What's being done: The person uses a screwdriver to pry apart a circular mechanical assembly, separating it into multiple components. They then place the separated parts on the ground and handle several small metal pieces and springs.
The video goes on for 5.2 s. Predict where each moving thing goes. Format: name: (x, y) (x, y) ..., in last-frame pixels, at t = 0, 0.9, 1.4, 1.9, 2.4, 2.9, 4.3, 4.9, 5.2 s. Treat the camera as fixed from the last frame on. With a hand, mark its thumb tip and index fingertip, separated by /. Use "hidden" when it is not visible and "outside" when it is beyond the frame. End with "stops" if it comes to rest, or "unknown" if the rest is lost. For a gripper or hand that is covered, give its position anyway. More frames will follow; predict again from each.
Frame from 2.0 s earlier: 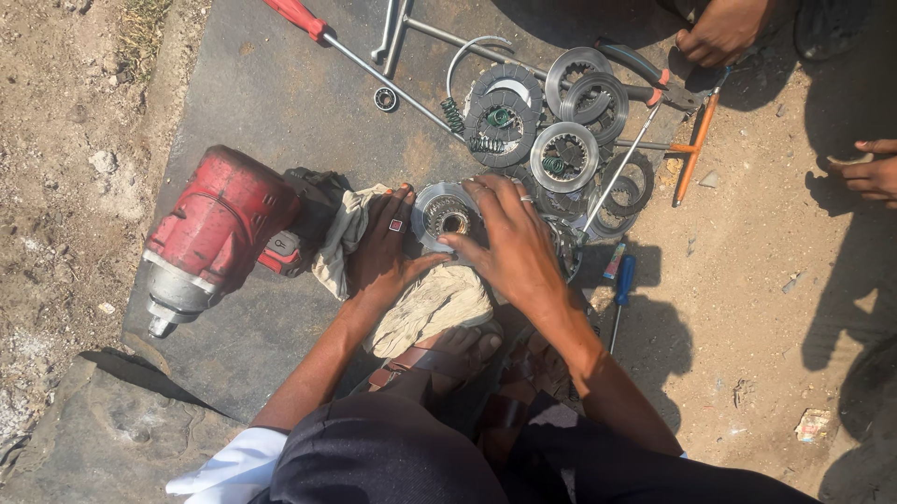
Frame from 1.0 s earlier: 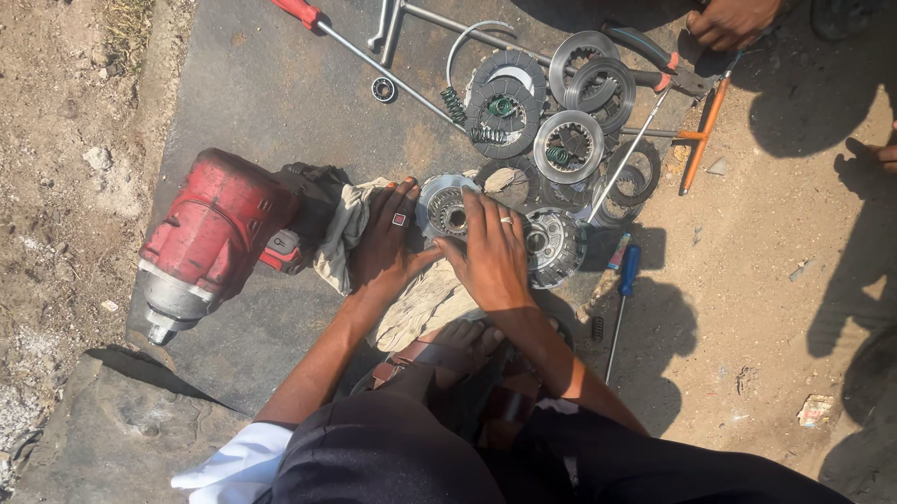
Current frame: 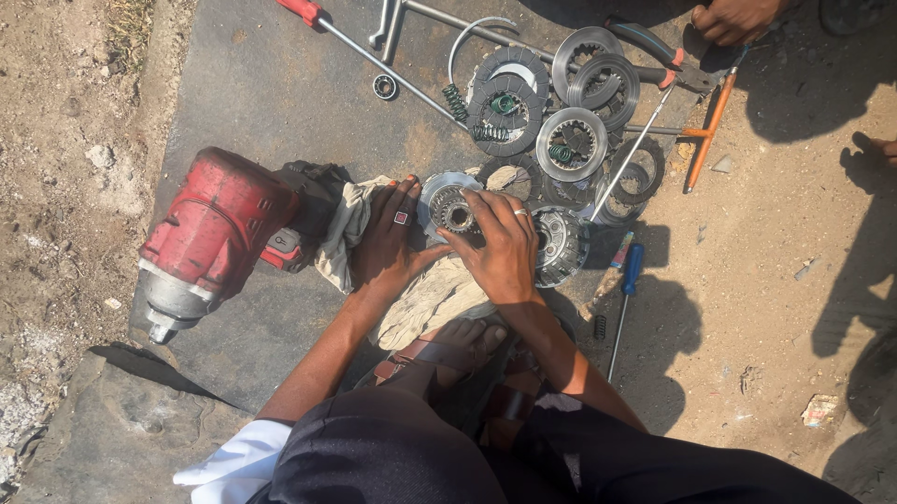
left hand: (451, 254)/(414, 184) (451, 254)/(414, 182) (451, 250)/(414, 182) (452, 252)/(413, 181) (452, 254)/(412, 180) (450, 253)/(413, 181) (436, 235)/(407, 185) stops
right hand: (442, 235)/(466, 190) (441, 235)/(468, 190) (446, 233)/(471, 193) (446, 233)/(468, 192) (446, 233)/(468, 193) (445, 232)/(468, 193) (586, 262)/(588, 266) (550, 270)/(580, 248) (553, 270)/(577, 249)

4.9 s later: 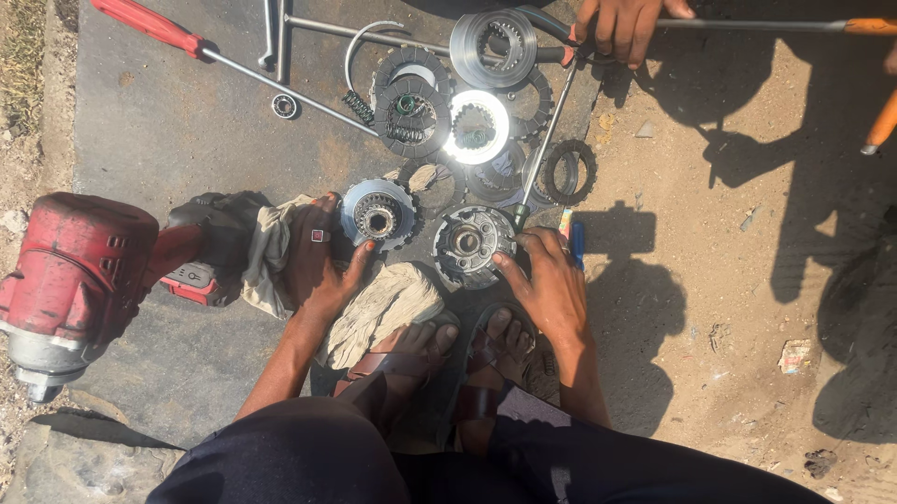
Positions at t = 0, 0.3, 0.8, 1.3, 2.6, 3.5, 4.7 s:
green coil spring: (474, 139) (474, 139) (474, 139) (474, 139) (542, 195) (500, 239) (490, 229)
green coil spring: (408, 104) (408, 104) (408, 104) (408, 104) (404, 101) hidden (448, 253)
dark green coil spring: (405, 133) (405, 133) (405, 133) (405, 133) hidden (415, 258) (438, 272)
left hand: (373, 245)/(330, 197) (372, 245)/(329, 198) (372, 244)/(332, 198) (368, 246)/(333, 202) (403, 125)/(407, 118) (413, 204)/(426, 205) (436, 230)/(451, 243)
right hand: (492, 261)/(520, 234) (495, 260)/(517, 236) (498, 257)/(518, 234) (505, 251)/(516, 229) (531, 201)/(539, 183) (497, 247)/(500, 225) (551, 248)/(558, 242)

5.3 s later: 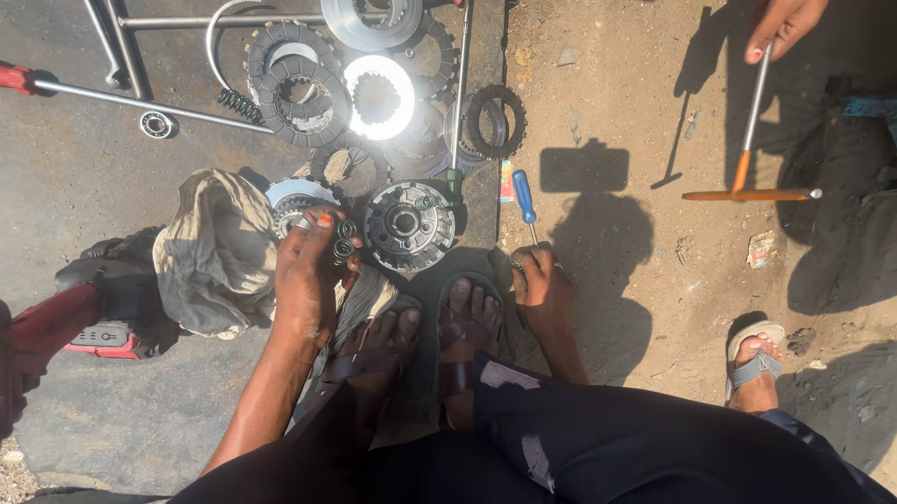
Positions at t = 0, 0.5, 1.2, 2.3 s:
green coil spring: (346, 230) (345, 222) (375, 233) (370, 238)
dark coil spring: hidden (517, 206) (472, 191) (440, 194)
left hand: (323, 215)/(339, 219) (326, 216)/(342, 214) (354, 225)/(385, 224) (367, 242)/(384, 224)
right hand: (515, 272)/(517, 256) (516, 218)/(529, 216) (471, 207)/(485, 204) (440, 211)/(442, 196)

